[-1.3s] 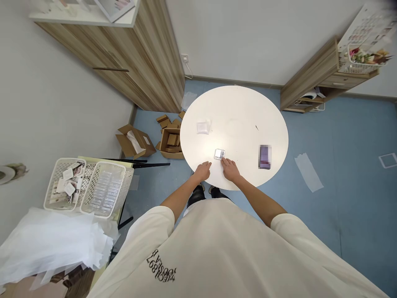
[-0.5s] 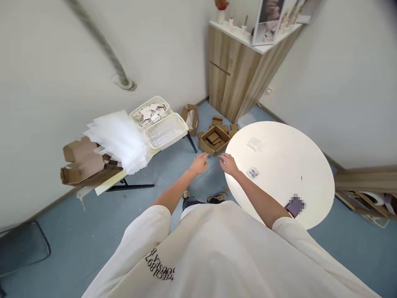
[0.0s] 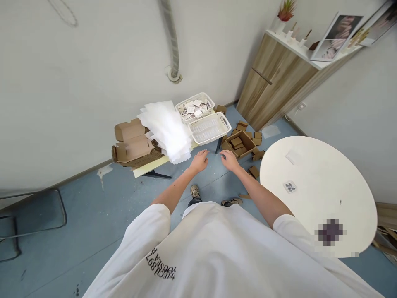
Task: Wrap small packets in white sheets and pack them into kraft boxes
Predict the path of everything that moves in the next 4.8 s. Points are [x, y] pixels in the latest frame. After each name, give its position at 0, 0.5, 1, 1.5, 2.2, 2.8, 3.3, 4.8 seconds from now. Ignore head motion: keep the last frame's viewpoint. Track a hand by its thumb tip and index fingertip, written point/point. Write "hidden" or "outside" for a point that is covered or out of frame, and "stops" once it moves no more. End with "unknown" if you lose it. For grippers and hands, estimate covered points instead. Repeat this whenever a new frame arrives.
small clear patterned packet: [290, 186] [290, 186] [290, 186] [290, 186] [290, 186] hidden hidden [308, 199]
white wrapping sheet: hidden [167, 128] [167, 128] [169, 125] [220, 137] [291, 169] [308, 177] [339, 177]
left hand: [207, 159]/[210, 152] [178, 153]/[182, 147] [176, 150]/[178, 140] [181, 148]/[185, 139] [226, 155]/[230, 148] [282, 182]/[282, 177] [286, 181]/[286, 178] [278, 187]/[283, 184]
right hand: [223, 157]/[219, 154] [190, 150]/[187, 145] [185, 145]/[184, 142] [186, 133]/[186, 132] [244, 149]/[245, 144] [304, 191]/[304, 185] [306, 195]/[306, 191] [305, 202]/[314, 201]

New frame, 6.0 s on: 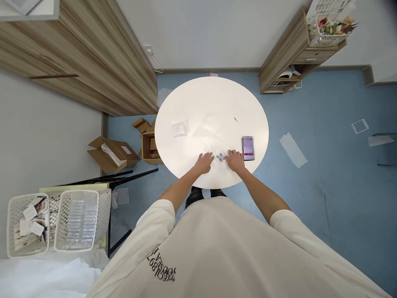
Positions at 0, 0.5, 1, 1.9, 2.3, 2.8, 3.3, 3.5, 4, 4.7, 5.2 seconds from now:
small clear patterned packet: [220, 156] [213, 152] [212, 153] [212, 152] [211, 152] [210, 150] [210, 152] [212, 151] [212, 151] [212, 153] hidden
left hand: [209, 165]/[215, 157] [207, 153]/[211, 144] [208, 159]/[210, 147] [209, 159]/[209, 148] [213, 161]/[210, 151] [205, 154]/[206, 155] [204, 152]/[207, 149] [209, 159]/[213, 153] [207, 157]/[211, 152] [209, 159]/[210, 154] [207, 158]/[208, 155]
right hand: [227, 156]/[228, 151] [222, 160]/[222, 158] [221, 161]/[219, 157] [221, 165]/[218, 164] [219, 155]/[217, 155] [214, 152]/[217, 150] [216, 152]/[214, 147] [215, 151]/[214, 147] [217, 157]/[212, 154] stops

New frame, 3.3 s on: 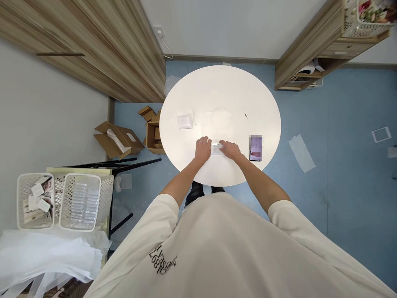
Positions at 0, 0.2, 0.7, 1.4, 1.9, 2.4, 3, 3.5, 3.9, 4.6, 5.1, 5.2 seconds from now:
white wrapping sheet: [216, 137] [215, 137] [214, 137] [214, 141] [213, 145] [210, 145] [215, 145] [218, 144] [213, 146] [201, 146] [193, 148] [193, 147]
left hand: [209, 148]/[212, 144] [213, 156]/[218, 149] [212, 154]/[217, 148] [213, 155]/[215, 150] [212, 154]/[213, 151] [208, 160]/[215, 153] [214, 159]/[222, 151] [215, 159]/[222, 151] [215, 159]/[222, 151] [211, 156]/[218, 145] [201, 152]/[197, 146] [203, 152]/[198, 148]
right hand: [221, 148]/[220, 143] [221, 148]/[220, 143] [222, 154]/[217, 151] [222, 155]/[219, 152] [220, 153]/[218, 152] [220, 148]/[218, 145] [228, 152]/[233, 149] [229, 153]/[230, 153] [227, 151]/[229, 151] [219, 151]/[222, 146] [216, 155]/[215, 149] [216, 155]/[213, 150]

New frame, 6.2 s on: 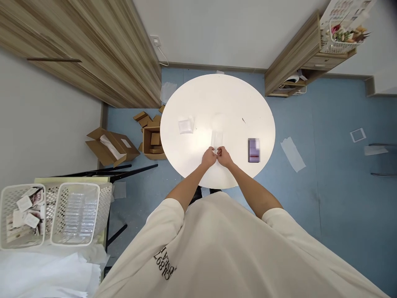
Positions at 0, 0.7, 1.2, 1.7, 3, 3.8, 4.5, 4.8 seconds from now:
white wrapping sheet: [216, 143] [217, 144] [218, 146] [215, 147] [213, 149] [202, 127] stops
left hand: [215, 156]/[214, 151] [212, 163]/[218, 156] [209, 169]/[218, 160] [210, 163]/[217, 159] [207, 159]/[210, 150] [198, 159]/[201, 149] [193, 165]/[195, 153] [181, 172]/[178, 161]
right hand: [218, 157]/[218, 151] [223, 160]/[217, 151] [221, 161]/[216, 151] [220, 163]/[215, 156] [215, 148]/[216, 145] [204, 124]/[205, 122] [208, 151]/[207, 149] [197, 161]/[195, 158]

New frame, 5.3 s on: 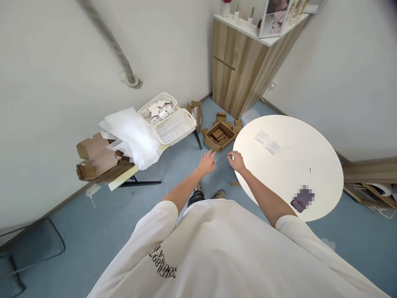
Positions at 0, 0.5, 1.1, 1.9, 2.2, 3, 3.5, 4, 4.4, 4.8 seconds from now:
flat kraft box blank: [97, 156] [97, 156] [102, 155] [100, 153] [92, 150] [128, 122] [219, 133] [274, 143] [272, 150] [263, 159]
left hand: [214, 162]/[216, 153] [159, 163]/[162, 156] [105, 173]/[108, 168] [94, 170]/[100, 168] [83, 167]/[88, 159] [109, 132]/[119, 131] [212, 140]/[218, 139] [269, 145]/[271, 147] [260, 156]/[264, 159] [247, 167]/[254, 163]
right hand: [229, 157]/[227, 156] [169, 156]/[167, 155] [108, 171]/[106, 170] [107, 160]/[112, 160] [93, 154]/[91, 155] [124, 132]/[124, 125] [227, 145]/[225, 137] [281, 156]/[281, 147] [273, 167]/[271, 161] [256, 176]/[259, 171]

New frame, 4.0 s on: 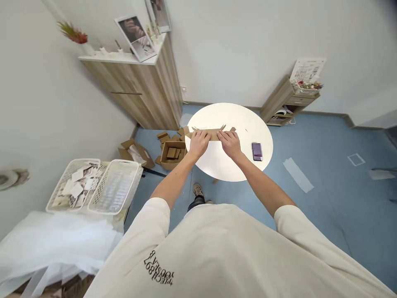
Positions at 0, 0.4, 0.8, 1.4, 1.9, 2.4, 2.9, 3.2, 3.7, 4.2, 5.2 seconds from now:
flat kraft box blank: [210, 133] [215, 136] [216, 145] stops
left hand: [207, 138]/[210, 137] [211, 147]/[215, 147] [210, 162]/[213, 155] [210, 163]/[213, 158] [211, 160]/[212, 157] [211, 159]/[212, 158] [211, 159]/[212, 147] [211, 159]/[212, 147] [211, 160]/[212, 152] [211, 161]/[211, 155] [212, 159]/[212, 147]
right hand: [220, 139]/[216, 133] [225, 148]/[221, 145] [222, 163]/[221, 157] [223, 164]/[219, 157] [222, 147]/[220, 146] [224, 141]/[223, 139] [225, 142]/[224, 141] [226, 145]/[224, 143] [218, 147]/[217, 139] [219, 144]/[220, 139] [217, 157]/[216, 147]

